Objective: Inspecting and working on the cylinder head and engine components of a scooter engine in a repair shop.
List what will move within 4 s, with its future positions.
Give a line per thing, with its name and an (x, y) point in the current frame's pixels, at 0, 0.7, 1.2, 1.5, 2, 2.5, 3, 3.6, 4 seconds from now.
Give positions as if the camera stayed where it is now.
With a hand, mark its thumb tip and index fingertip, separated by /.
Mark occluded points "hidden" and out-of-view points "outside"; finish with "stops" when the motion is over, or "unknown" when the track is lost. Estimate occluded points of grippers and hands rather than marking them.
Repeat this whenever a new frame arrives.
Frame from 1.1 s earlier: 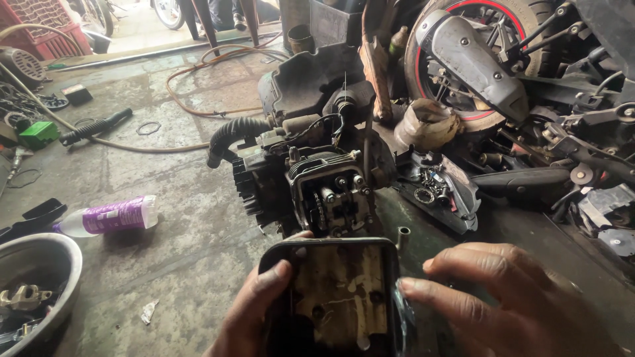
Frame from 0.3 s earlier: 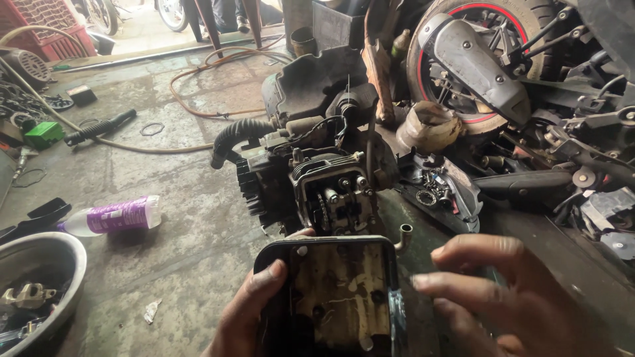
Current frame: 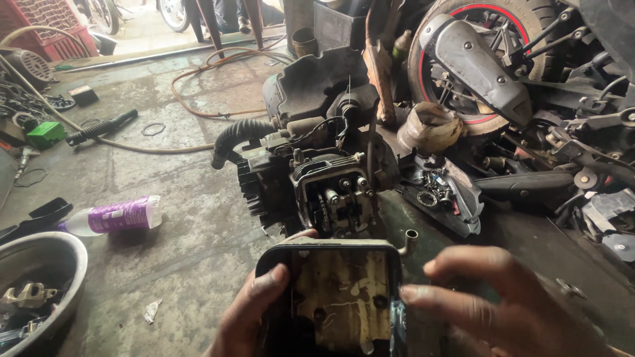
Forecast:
metal valve cover: (333, 302) (335, 306) (325, 300) (327, 295) (323, 296) (314, 293) (299, 283) (308, 281) (303, 287)
left hand: (280, 263)/(310, 240) (290, 261)/(309, 244) (277, 246)/(319, 249) (276, 241)/(317, 248) (276, 245)/(313, 249) (262, 234)/(305, 239) (242, 239)/(283, 234) (247, 233)/(280, 238) (241, 238)/(290, 236)
right hand: (451, 330)/(422, 296) (460, 314)/(425, 286) (449, 311)/(405, 275) (444, 327)/(409, 301) outside/(403, 331) outside/(394, 332) outside/(396, 329) (505, 347)/(416, 330) (506, 327)/(455, 346)

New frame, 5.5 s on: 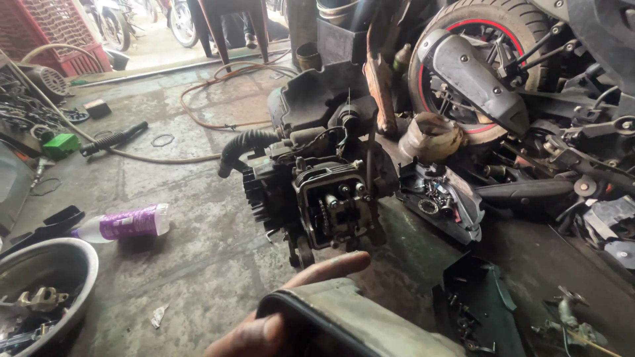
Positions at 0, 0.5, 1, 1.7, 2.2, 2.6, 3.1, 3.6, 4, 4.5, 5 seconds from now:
metal valve cover: (352, 322) (339, 330) (392, 313) (447, 224) (434, 235) (446, 241) (410, 244) (416, 257) (419, 252) (402, 251) (380, 248)
left hand: (274, 325)/(348, 262) (304, 337)/(338, 262) (323, 313)/(311, 244) (408, 300)/(381, 267) (398, 292)/(358, 261) (404, 292)/(360, 253) (350, 276)/(334, 246) (354, 284)/(337, 243) (355, 283)/(343, 252) (350, 283)/(318, 245) (343, 284)/(310, 232)
right hand: (596, 306)/(549, 292) (547, 343)/(530, 327) (514, 299)/(512, 292) (435, 279)/(437, 250) (423, 288)/(432, 263) (438, 295)/(442, 268) (442, 288)/(441, 270) (427, 293)/(448, 209) (451, 296)/(454, 260) (423, 292)/(440, 217) (399, 285)/(405, 217)

